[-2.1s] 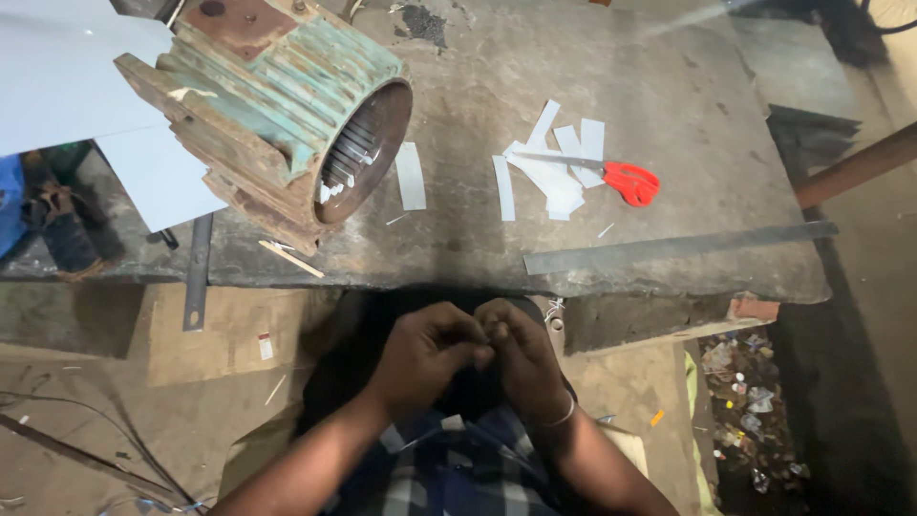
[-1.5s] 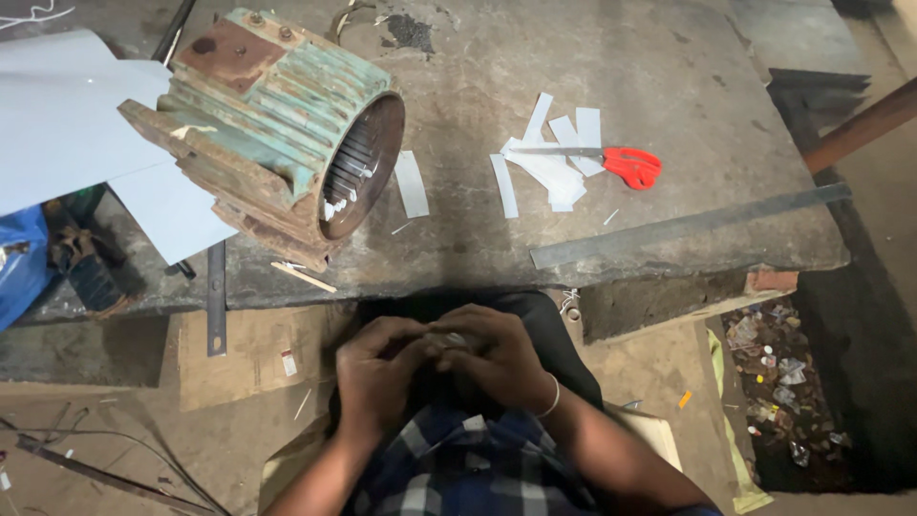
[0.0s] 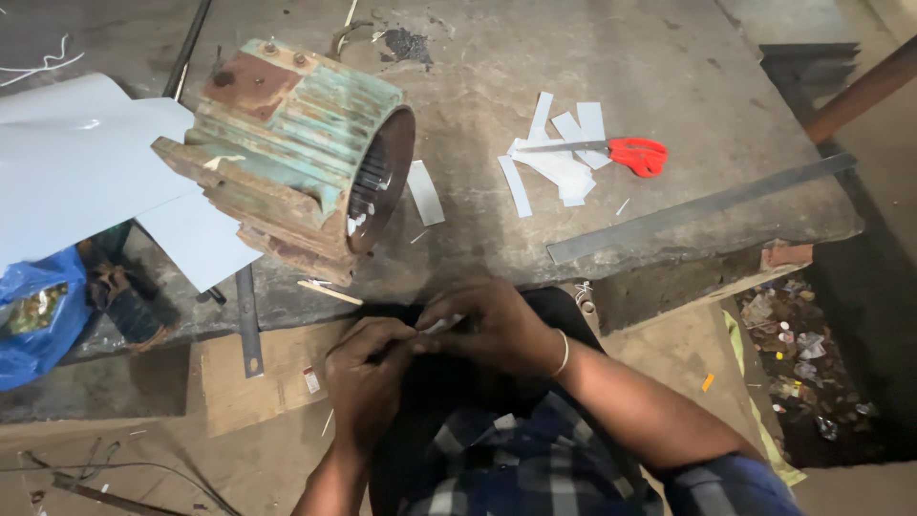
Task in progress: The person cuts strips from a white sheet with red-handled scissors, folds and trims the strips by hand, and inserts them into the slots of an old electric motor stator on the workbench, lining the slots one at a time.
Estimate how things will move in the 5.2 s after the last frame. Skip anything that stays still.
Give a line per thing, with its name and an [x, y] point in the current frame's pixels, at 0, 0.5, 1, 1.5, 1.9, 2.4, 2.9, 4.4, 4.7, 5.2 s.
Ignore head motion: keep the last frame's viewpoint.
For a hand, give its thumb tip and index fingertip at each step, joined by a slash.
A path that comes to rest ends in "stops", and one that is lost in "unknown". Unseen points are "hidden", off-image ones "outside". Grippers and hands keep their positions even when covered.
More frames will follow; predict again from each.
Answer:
folded white strip: [438, 325] [413, 191] [399, 180] [393, 178] [388, 176] [382, 173] [389, 175] hidden hidden hidden
narrow white strip: [514, 186] [514, 186] [514, 186] [514, 186] [514, 186] [514, 186] [514, 186] [509, 180] [490, 263] [493, 281]
left hand: [412, 340]/[414, 337] [390, 321]/[387, 304] [411, 317]/[411, 303] [414, 318]/[412, 306] [417, 320]/[418, 306] [421, 319]/[422, 305] [421, 319]/[422, 304] [424, 320]/[424, 304] [485, 331]/[486, 305] [508, 316]/[521, 299]
right hand: [425, 351]/[424, 328] [402, 199]/[402, 182] [388, 181]/[391, 174] [387, 184]/[383, 179] [388, 192]/[381, 182] [402, 196]/[398, 190] [406, 198]/[404, 191] [506, 205]/[508, 172] [530, 315]/[516, 284] [637, 162]/[643, 148]

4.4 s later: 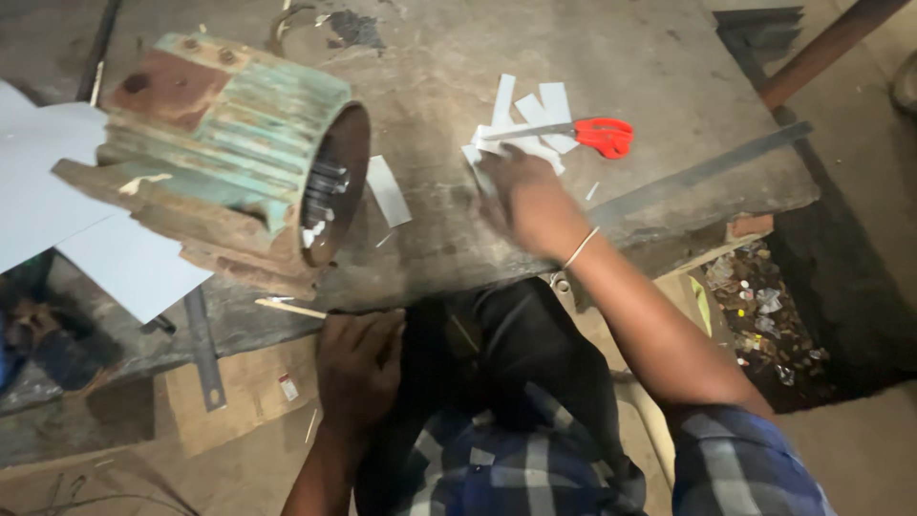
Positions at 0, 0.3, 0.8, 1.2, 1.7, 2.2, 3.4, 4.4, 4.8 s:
red-handled scissors: [576, 129] [576, 129] [585, 130] [618, 134] [578, 353] [567, 360] [570, 133] stops
narrow white strip: [477, 168] [479, 254] [489, 272] [498, 289] [538, 293] [531, 304] [501, 374] [506, 389] [505, 387]
left hand: [400, 329]/[399, 313] [466, 338]/[465, 312] [489, 318]/[500, 299] [493, 298]/[495, 281] [544, 295]/[539, 287] [543, 304]/[536, 295] [492, 350]/[490, 333] stops
right hand: [477, 200]/[476, 164] [511, 312]/[493, 282] [606, 143]/[611, 128] [652, 171]/[646, 155] [587, 397]/[586, 389] [573, 404]/[574, 394] [562, 249]/[551, 239] [513, 349]/[508, 339] [511, 341]/[508, 335]

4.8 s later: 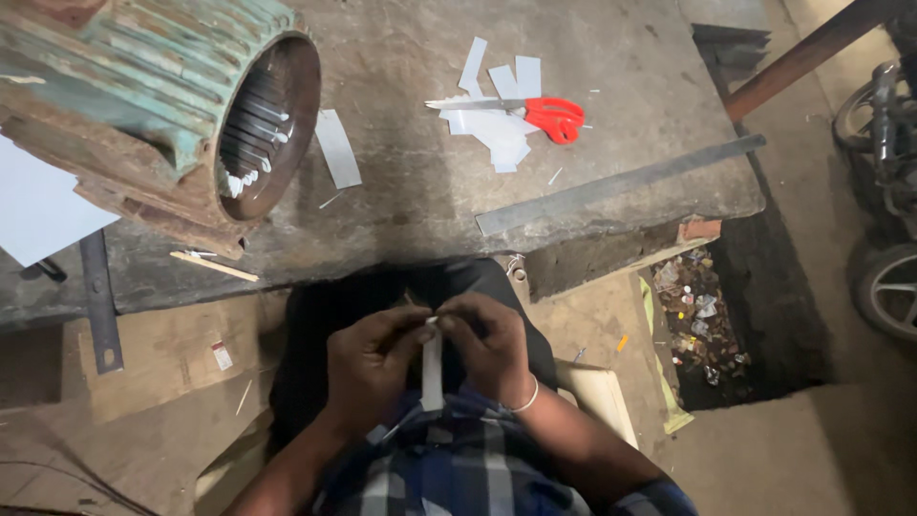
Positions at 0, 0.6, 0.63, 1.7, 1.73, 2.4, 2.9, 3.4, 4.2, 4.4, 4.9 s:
long steel ruler: [622, 183] [622, 183] [622, 183] [622, 183] [622, 183] [622, 183] [622, 183] [622, 183] [622, 183] [622, 183] [638, 168]
narrow white strip: [433, 367] [433, 327] [434, 326] [483, 305] [497, 309] [444, 376] [436, 373] [428, 363] [449, 359] [464, 263] [439, 216]
left hand: [426, 330]/[424, 316] [422, 331]/[420, 323] [424, 333]/[423, 327] [425, 337]/[425, 331] [429, 338]/[428, 330] [437, 338]/[437, 322] [431, 335]/[433, 323] [431, 330]/[429, 321] [450, 337]/[450, 333] [458, 288]/[460, 270] [466, 262]/[475, 227]
right hand: [446, 320]/[443, 314] [443, 320]/[440, 317] [443, 322]/[439, 318] [497, 287]/[509, 272] [493, 292]/[502, 275] [454, 341]/[454, 331] [450, 332]/[448, 324] [452, 329]/[449, 326] [465, 345]/[464, 341] [519, 241]/[512, 204] [514, 192]/[518, 181]

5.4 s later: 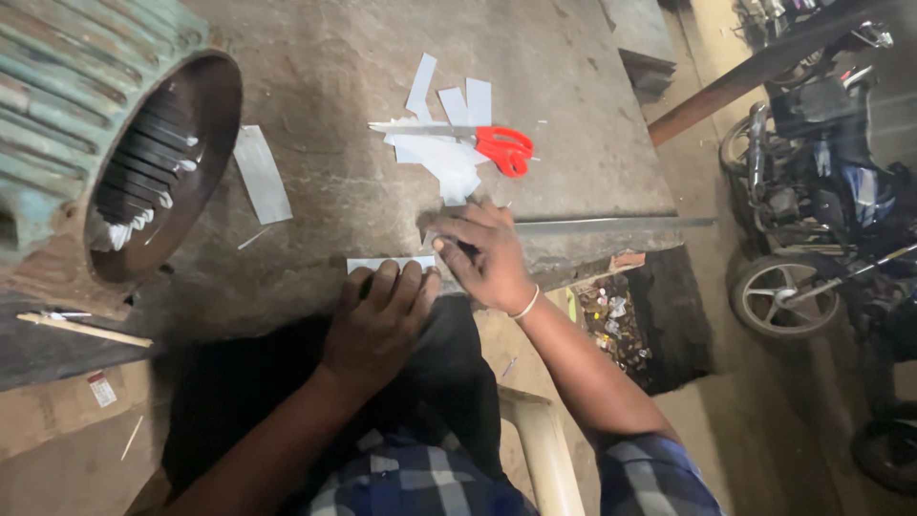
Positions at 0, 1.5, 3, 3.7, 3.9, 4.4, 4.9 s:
long steel ruler: [573, 225] [579, 217] [553, 207] stops
narrow white strip: [391, 264] [422, 258] [393, 321] hidden hidden hidden [321, 361]
left hand: [420, 308]/[429, 271] [445, 317]/[444, 265] [402, 350]/[398, 344] [361, 369]/[362, 353] [350, 374]/[349, 358] [332, 378]/[325, 373] [283, 368]/[284, 352]
right hand: [441, 251]/[433, 231] [459, 255]/[455, 240] [419, 333]/[413, 321] [366, 375]/[371, 353] [358, 373]/[356, 352] [345, 377]/[336, 361] [306, 373]/[302, 353]

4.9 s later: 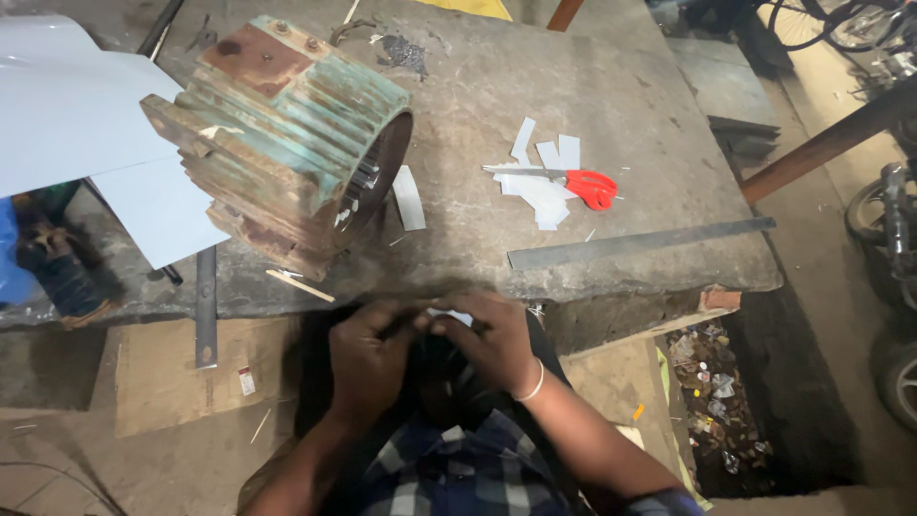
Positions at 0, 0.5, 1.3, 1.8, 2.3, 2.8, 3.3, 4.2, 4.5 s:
narrow white strip: [449, 317] [403, 191] [390, 176] [383, 167] [384, 167] [386, 167] hidden hidden hidden
left hand: [423, 317]/[424, 306] [402, 308]/[398, 302] [393, 308]/[398, 294] [398, 307]/[402, 294] [398, 305]/[402, 292] [396, 302]/[399, 292] [399, 304]/[402, 294] [487, 400]/[501, 378] outside/[678, 500]
right hand: [437, 325]/[437, 309] [390, 198]/[395, 180] [383, 191]/[373, 170] [395, 191]/[388, 176] [390, 190]/[385, 175] [385, 185]/[387, 176] [384, 188]/[379, 169] [520, 254]/[541, 227] [469, 308]/[496, 244]

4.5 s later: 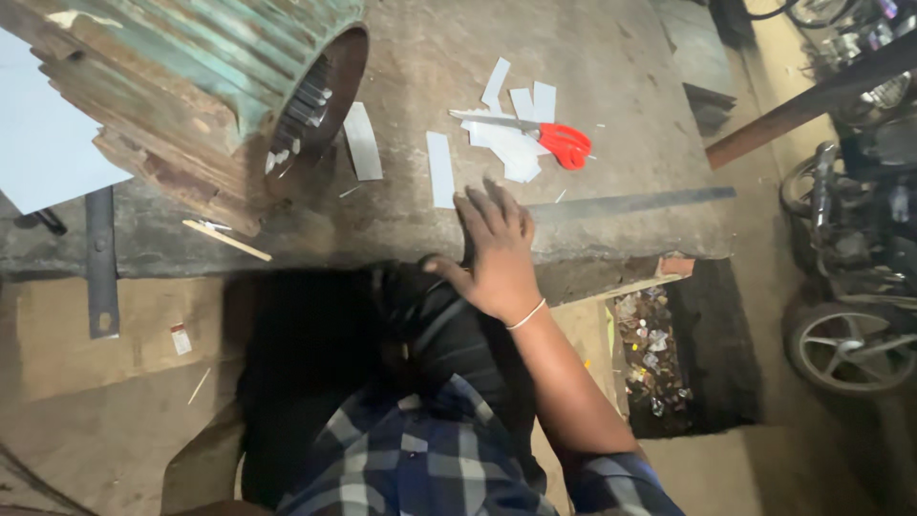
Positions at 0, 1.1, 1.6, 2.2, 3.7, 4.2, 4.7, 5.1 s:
red-handled scissors: [540, 132] [538, 135] [585, 254] [495, 357] [574, 153] stops
long steel ruler: [602, 206] [620, 213] stops
wide white strip: [441, 169] [436, 283] [446, 273] [470, 289] [464, 349] [430, 363] [438, 383] [463, 377]
left hand: outside/[656, 500] [436, 288]/[437, 276] [459, 277]/[460, 257] [497, 292]/[478, 263] [470, 317]/[469, 298] [428, 329]/[430, 313] [433, 343]/[436, 327] [476, 336]/[476, 325]
right hand: [427, 269]/[459, 200] [557, 154]/[558, 137] [580, 310]/[566, 277] [491, 402]/[493, 389] [593, 171]/[595, 150] [479, 345]/[482, 338] [470, 342]/[468, 331] [485, 337]/[481, 332]

